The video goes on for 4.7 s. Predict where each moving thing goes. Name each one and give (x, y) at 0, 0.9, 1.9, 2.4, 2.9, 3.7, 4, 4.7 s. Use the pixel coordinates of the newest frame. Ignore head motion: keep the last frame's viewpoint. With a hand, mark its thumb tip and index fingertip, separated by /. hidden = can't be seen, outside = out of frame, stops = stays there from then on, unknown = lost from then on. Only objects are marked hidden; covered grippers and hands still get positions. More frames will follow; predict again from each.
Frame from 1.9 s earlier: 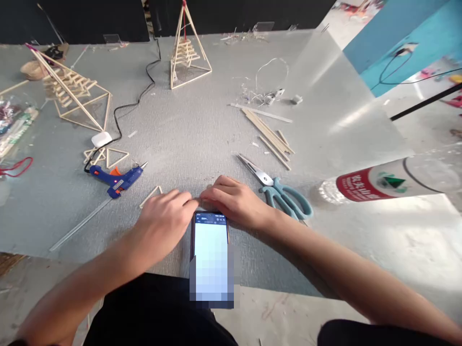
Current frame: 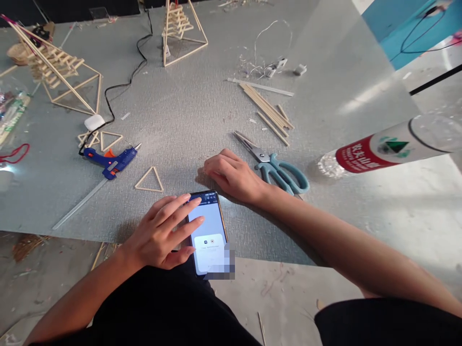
black smartphone: (209, 233) (206, 233) (204, 222) stops
left hand: (190, 248)/(207, 218) (213, 271)/(183, 236) (166, 226)/(163, 198) (159, 202)/(158, 207) (165, 211)/(171, 207) (176, 239)/(189, 227) (178, 244)/(193, 232) (177, 230)/(192, 217)
right hand: (208, 172)/(206, 178) (256, 206)/(262, 229) (253, 264)/(234, 260) (198, 167)/(195, 169) (193, 172)/(192, 176) (196, 162)/(197, 165) (198, 160)/(198, 164) (197, 160)/(203, 165)

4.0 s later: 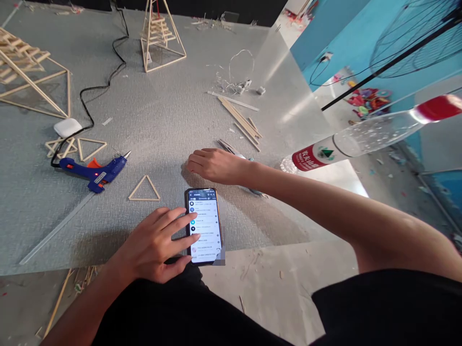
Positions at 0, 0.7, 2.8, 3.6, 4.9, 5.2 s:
left hand: (186, 252)/(198, 237) (183, 239)/(195, 223) (188, 248)/(196, 220) (193, 249)/(198, 218) (195, 253)/(200, 216) (193, 242)/(195, 204)
right hand: (194, 167)/(192, 171) (193, 167)/(197, 171) (287, 170)/(279, 194) (243, 187)/(246, 205) (247, 174)/(216, 187) (242, 170)/(219, 188)

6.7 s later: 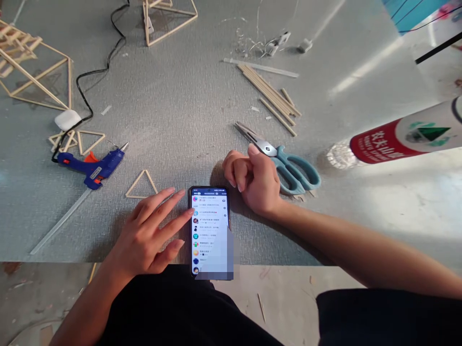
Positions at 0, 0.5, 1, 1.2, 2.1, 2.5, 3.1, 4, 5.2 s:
left hand: (180, 242)/(193, 212) (188, 245)/(201, 223) (186, 233)/(195, 204) (190, 247)/(199, 212) (193, 273)/(204, 245) (195, 276)/(204, 244) (196, 281)/(204, 245) (217, 319)/(228, 259) (174, 234)/(188, 216)
right hand: (252, 145)/(245, 191) (241, 148)/(243, 193) (243, 148)/(242, 193) (250, 144)/(244, 189) (253, 144)/(247, 188) (249, 144)/(246, 189) (245, 147)/(246, 189) (247, 144)/(246, 190) (251, 143)/(245, 190)

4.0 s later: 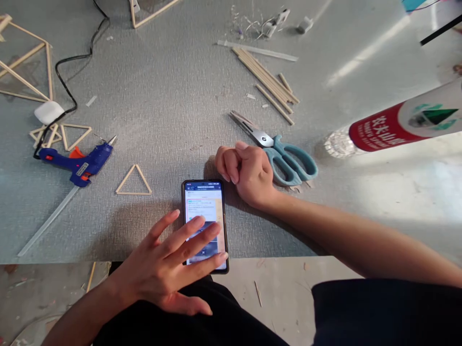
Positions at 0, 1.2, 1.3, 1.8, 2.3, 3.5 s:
left hand: (211, 316)/(221, 255) (167, 231)/(179, 212) (168, 230)/(181, 211) (170, 228)/(182, 208) unknown

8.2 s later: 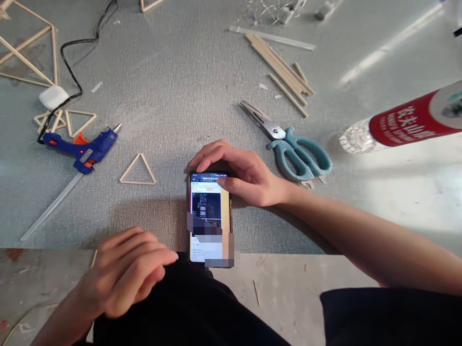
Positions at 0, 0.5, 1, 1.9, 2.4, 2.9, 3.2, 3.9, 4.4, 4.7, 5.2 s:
left hand: (154, 263)/(165, 256) (171, 268)/(200, 253) (176, 271)/(199, 249) (179, 249)/(185, 224) (193, 269)/(203, 228) (189, 292)/(196, 216) (189, 313)/(201, 246) (186, 283)/(199, 238) (193, 211)/(177, 201) (196, 226)/(182, 211) (197, 232)/(178, 226)
right hand: (217, 185)/(200, 176) (217, 181)/(203, 176) (217, 182)/(202, 180) (218, 167)/(211, 172) (218, 169)/(210, 173) (215, 170)/(208, 175) (215, 170)/(207, 175) (213, 169)/(206, 179) (220, 164)/(215, 173) (221, 166)/(218, 175) (219, 176)/(211, 181)

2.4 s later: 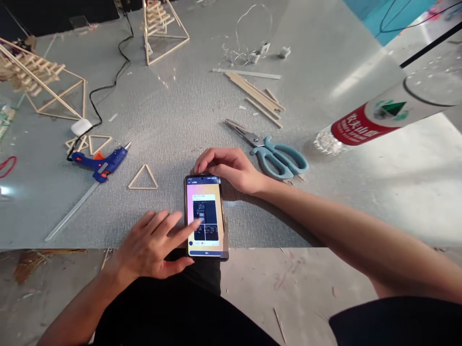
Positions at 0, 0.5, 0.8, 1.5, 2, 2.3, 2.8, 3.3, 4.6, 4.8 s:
left hand: (191, 260)/(198, 222) (185, 271)/(192, 211) (186, 293)/(197, 238) (183, 266)/(194, 228) (190, 208)/(176, 199) (193, 222)/(180, 207) (194, 227)/(177, 221) (195, 233)/(175, 224) (193, 203)/(169, 190) (191, 199)/(168, 189)
right hand: (208, 171)/(201, 175) (205, 173)/(199, 176) (206, 173)/(199, 177) (204, 172)/(199, 180) (209, 167)/(205, 175) (209, 169)/(207, 176) (209, 177)/(202, 181) (205, 192)/(193, 183) (213, 186)/(198, 173) (212, 184)/(198, 174)

